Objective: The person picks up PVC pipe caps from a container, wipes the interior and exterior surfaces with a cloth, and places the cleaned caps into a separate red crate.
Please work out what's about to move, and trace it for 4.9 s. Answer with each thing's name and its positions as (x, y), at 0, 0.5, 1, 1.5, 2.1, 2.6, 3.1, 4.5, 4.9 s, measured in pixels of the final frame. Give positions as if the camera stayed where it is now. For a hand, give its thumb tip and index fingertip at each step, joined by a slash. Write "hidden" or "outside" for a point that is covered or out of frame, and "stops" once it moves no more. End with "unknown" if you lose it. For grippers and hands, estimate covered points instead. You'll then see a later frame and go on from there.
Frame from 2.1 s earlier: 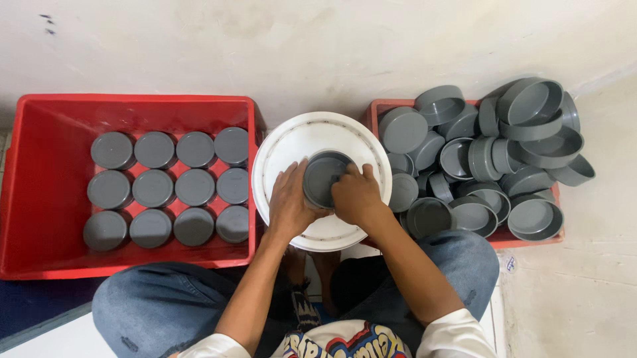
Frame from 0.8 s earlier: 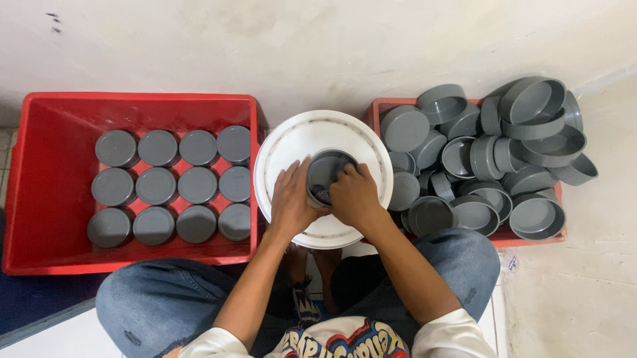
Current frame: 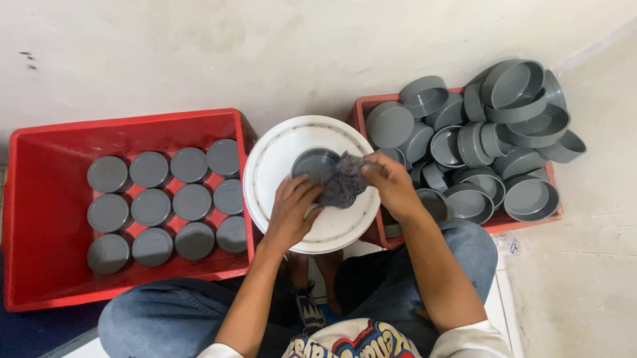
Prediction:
gray PVC pipe cap: (317, 172) (313, 171) (308, 184) (302, 186) (315, 173) (311, 171) (321, 211) (316, 184) (319, 185)
purple-gray patterned cloth: (341, 182) (359, 163) (311, 163) (306, 171) (327, 182) (318, 216) (325, 195) (337, 178) (312, 175)
left hand: (323, 208)/(323, 190) (298, 193)/(303, 191) (297, 195)/(308, 194) (297, 193)/(308, 192) (297, 199)/(307, 202) (306, 195)/(312, 194) (310, 213)/(320, 214) (324, 218)/(283, 166) (313, 216)/(282, 167)
right hand: (360, 166)/(356, 164) (372, 167)/(385, 154) (313, 187)/(300, 166) (307, 213)/(295, 193) (337, 163)/(321, 158) (320, 216)/(311, 202) (336, 195)/(324, 180) (332, 199)/(328, 190) (295, 224)/(293, 189)

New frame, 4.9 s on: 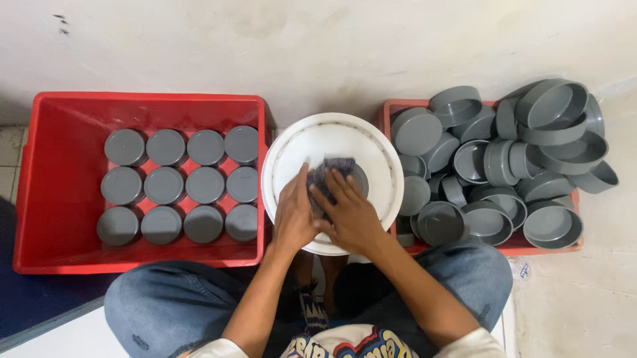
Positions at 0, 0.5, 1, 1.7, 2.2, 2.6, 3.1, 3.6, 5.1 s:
purple-gray patterned cloth: (333, 176) (334, 171) (358, 177) (355, 174) (353, 199) (331, 174) (349, 176) (350, 200) (366, 183)
left hand: (328, 217)/(304, 164) (328, 216)/(303, 167) (334, 217)/(304, 166) (335, 216)/(304, 171) (334, 215)/(301, 170) (318, 209)/(298, 170) (333, 215)/(300, 168) (330, 214)/(298, 168) (344, 219)/(313, 175)
right hand: (310, 224)/(312, 187) (314, 210)/(324, 175) (333, 211)/(346, 180) (328, 203)/(344, 174) (333, 232)/(342, 201) (308, 211)/(318, 180) (326, 206)/(338, 179) (331, 235)/(339, 204) (363, 201)/(362, 185)

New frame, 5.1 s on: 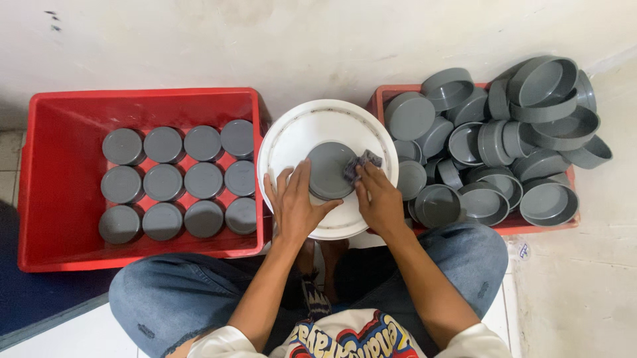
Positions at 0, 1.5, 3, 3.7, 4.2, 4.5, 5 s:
gray PVC pipe cap: (330, 170) (212, 136) (203, 142) (196, 136) stops
purple-gray patterned cloth: (361, 166) (347, 158) stops
left hand: (341, 202)/(308, 159) (194, 177)/(157, 126) (200, 158)/(177, 139) (198, 166)/(176, 133) (221, 143)/(205, 92) (300, 134)/(311, 79) (445, 189)/(483, 148)
right hand: (360, 184)/(358, 168) (225, 168)/(222, 133) (204, 170)/(198, 152) (203, 169)/(199, 147) (224, 138)/(212, 96) (303, 130)/(312, 85) (454, 178)/(484, 151)

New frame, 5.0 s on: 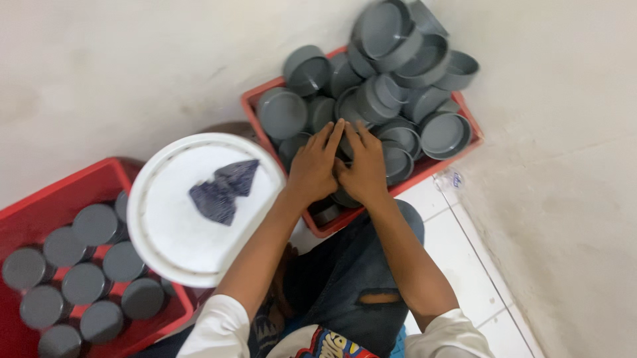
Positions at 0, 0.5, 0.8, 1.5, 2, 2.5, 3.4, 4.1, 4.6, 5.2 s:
gray PVC pipe cap: (345, 189) (387, 165) (391, 147) (257, 184) (208, 209) (218, 203) (222, 207) (225, 201) (222, 203) (218, 206)
purple-gray patterned cloth: (223, 190) (223, 190) (223, 190) (233, 189) (240, 188) (224, 213) (196, 197) (203, 205) (224, 221) (229, 205)
left hand: (333, 172)/(342, 121) (383, 174)/(367, 158) (380, 156)/(367, 140) (257, 230)/(209, 174) (218, 245)/(152, 206) (220, 240)/(155, 201) (226, 243)/(162, 203) (222, 244)/(167, 203) (213, 244)/(161, 204) (222, 244)/(157, 204)
right hand: (336, 159)/(346, 123) (400, 165)/(407, 161) (409, 155)/(418, 137) (288, 183)/(286, 167) (244, 188)/(230, 182) (218, 243)/(218, 237) (207, 190)/(202, 182) (197, 257)/(197, 234) (213, 252)/(233, 240) (235, 229)/(237, 217)

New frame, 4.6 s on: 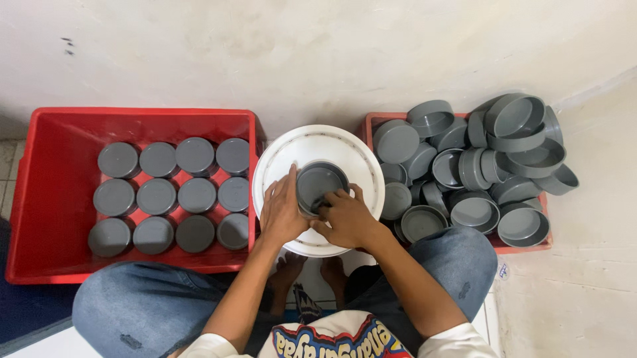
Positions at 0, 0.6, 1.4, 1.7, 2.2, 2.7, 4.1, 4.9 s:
purple-gray patterned cloth: (324, 202) (329, 191) (310, 187) (312, 185) (316, 182) (320, 179) (314, 179) (339, 184)
left hand: (311, 215)/(292, 164) (323, 219)/(293, 162) (319, 214)/(293, 163) (321, 216)/(294, 163) (324, 217)/(294, 164) (323, 222)/(296, 167) (323, 219)/(291, 163) (325, 215)/(295, 164)
right hand: (312, 222)/(323, 221) (330, 212)/(332, 204) (311, 203)/(291, 195) (320, 212)/(301, 205) (337, 210)/(336, 210) (334, 197)/(321, 185) (313, 192)/(335, 152) (316, 207)/(338, 191)

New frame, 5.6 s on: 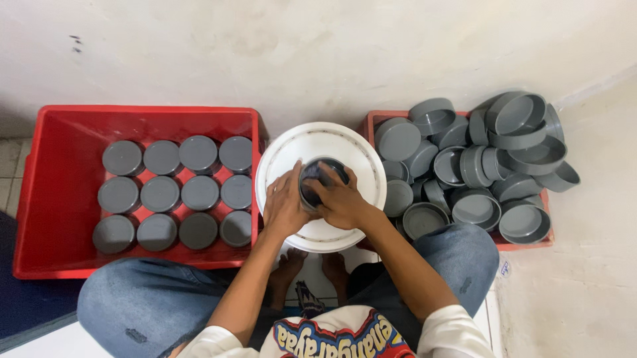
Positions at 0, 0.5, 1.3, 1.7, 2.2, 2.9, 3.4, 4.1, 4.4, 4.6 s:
purple-gray patterned cloth: (320, 176) (338, 179) (314, 173) (311, 177) (325, 187) (382, 173) (325, 177) (321, 173) (350, 174) (351, 184)
left hand: (319, 206)/(297, 158) (326, 212)/(298, 164) (323, 207)/(300, 164) (321, 209)/(299, 164) (318, 206)/(299, 163) (324, 198)/(329, 196) (315, 190)/(323, 198) (314, 191)/(321, 196) (320, 199)/(327, 203) (321, 195)/(329, 199)
right hand: (321, 209)/(308, 188) (344, 200)/(339, 183) (324, 189)/(319, 166) (319, 202)/(304, 181) (313, 204)/(323, 209) (394, 171)/(392, 165) (328, 202)/(314, 190) (325, 216)/(318, 186) (372, 160)/(342, 157) (366, 162)/(351, 169)

